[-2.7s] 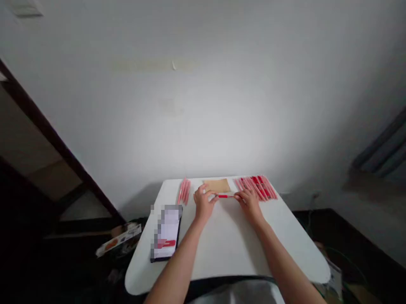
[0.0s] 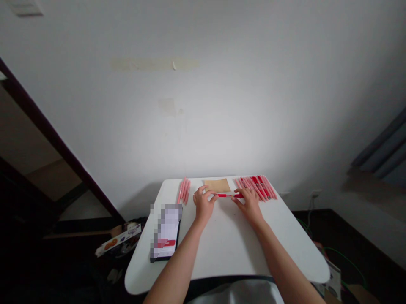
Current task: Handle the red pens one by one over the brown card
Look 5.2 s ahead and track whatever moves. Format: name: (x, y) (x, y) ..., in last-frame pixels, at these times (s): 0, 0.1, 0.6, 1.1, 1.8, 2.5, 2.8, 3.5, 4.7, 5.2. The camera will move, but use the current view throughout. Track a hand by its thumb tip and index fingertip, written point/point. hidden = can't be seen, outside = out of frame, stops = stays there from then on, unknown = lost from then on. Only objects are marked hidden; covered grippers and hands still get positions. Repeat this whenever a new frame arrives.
red pen: (228, 196) (228, 195) (228, 197) (229, 195) (229, 196) (231, 196) (235, 194) (249, 197) stops
left hand: (216, 196)/(216, 194) (216, 196)/(216, 195) (216, 197)/(216, 196) (216, 196)/(216, 196) (216, 195)/(215, 195) (216, 196)/(216, 195) (223, 200)/(222, 198) (222, 206)/(221, 195) unknown
right hand: (234, 196)/(235, 193) (235, 196)/(236, 193) (235, 196)/(235, 196) (234, 196)/(235, 193) (233, 196)/(234, 195) (234, 197)/(240, 196) (245, 190)/(242, 190) (263, 186)/(254, 196) stops

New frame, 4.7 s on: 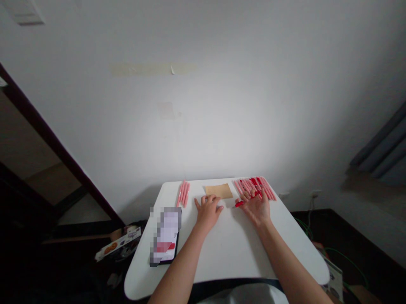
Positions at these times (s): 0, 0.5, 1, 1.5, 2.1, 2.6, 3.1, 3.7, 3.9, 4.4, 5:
red pen: (248, 198) (248, 199) (248, 195) (243, 196) (239, 199) stops
brown card: hidden (218, 192) (220, 194) (224, 198) (224, 203) stops
right hand: (263, 188)/(252, 198) (261, 187)/(254, 196) (253, 189)/(248, 188) (239, 194)/(237, 192) (231, 200)/(231, 201) stops

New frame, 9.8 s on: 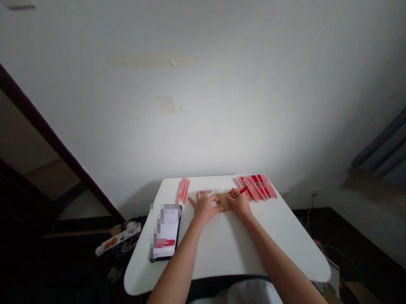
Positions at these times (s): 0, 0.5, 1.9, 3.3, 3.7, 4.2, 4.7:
red pen: (239, 193) (245, 194) (247, 196) (236, 187) (239, 184) (254, 187) (254, 187)
brown card: (226, 202) (226, 201) (223, 195) (218, 189) stops
left hand: (222, 209)/(219, 203) (221, 207)/(218, 201) (215, 201)/(215, 195) (208, 198)/(208, 193) stops
right hand: (229, 198)/(233, 200) (232, 188)/(235, 196) (261, 185)/(251, 198) (236, 190)/(233, 186) (240, 187)/(238, 183) (255, 186)/(255, 187) (253, 186)/(253, 185)

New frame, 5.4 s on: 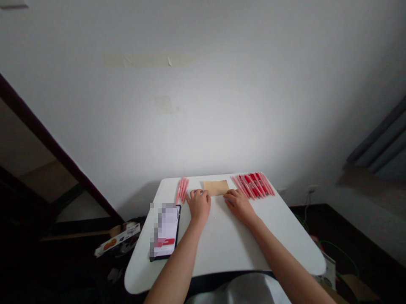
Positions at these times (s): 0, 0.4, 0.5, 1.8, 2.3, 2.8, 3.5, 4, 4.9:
light pinkish-red pen: (186, 189) (186, 189) (186, 187) (193, 190) (208, 189) (220, 196) stops
left hand: (208, 196)/(208, 194) (200, 192)/(199, 188) (198, 193)/(195, 186) (193, 194)/(193, 191) (206, 192)/(208, 188) (218, 197)/(222, 194) (214, 197)/(215, 194) (213, 195)/(213, 195) (207, 196)/(213, 198)
right hand: (227, 200)/(223, 198) (230, 199)/(224, 196) (230, 199)/(224, 196) (231, 198)/(225, 198) (233, 197)/(227, 191) (232, 196)/(227, 190) (234, 193)/(231, 191) stops

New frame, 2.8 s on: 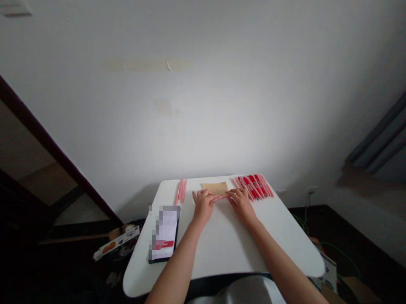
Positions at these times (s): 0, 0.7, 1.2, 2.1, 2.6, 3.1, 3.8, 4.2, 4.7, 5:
left hand: (216, 199)/(220, 196) (212, 199)/(213, 196) (211, 197)/(211, 197) (205, 198)/(211, 200) (209, 196)/(210, 198) (212, 196)/(212, 198) stops
right hand: (229, 198)/(225, 192) (232, 195)/(228, 193) (234, 194)/(231, 192) (234, 194)/(232, 194) (233, 196)/(230, 195) (236, 194)/(233, 197) (229, 198)/(227, 197) stops

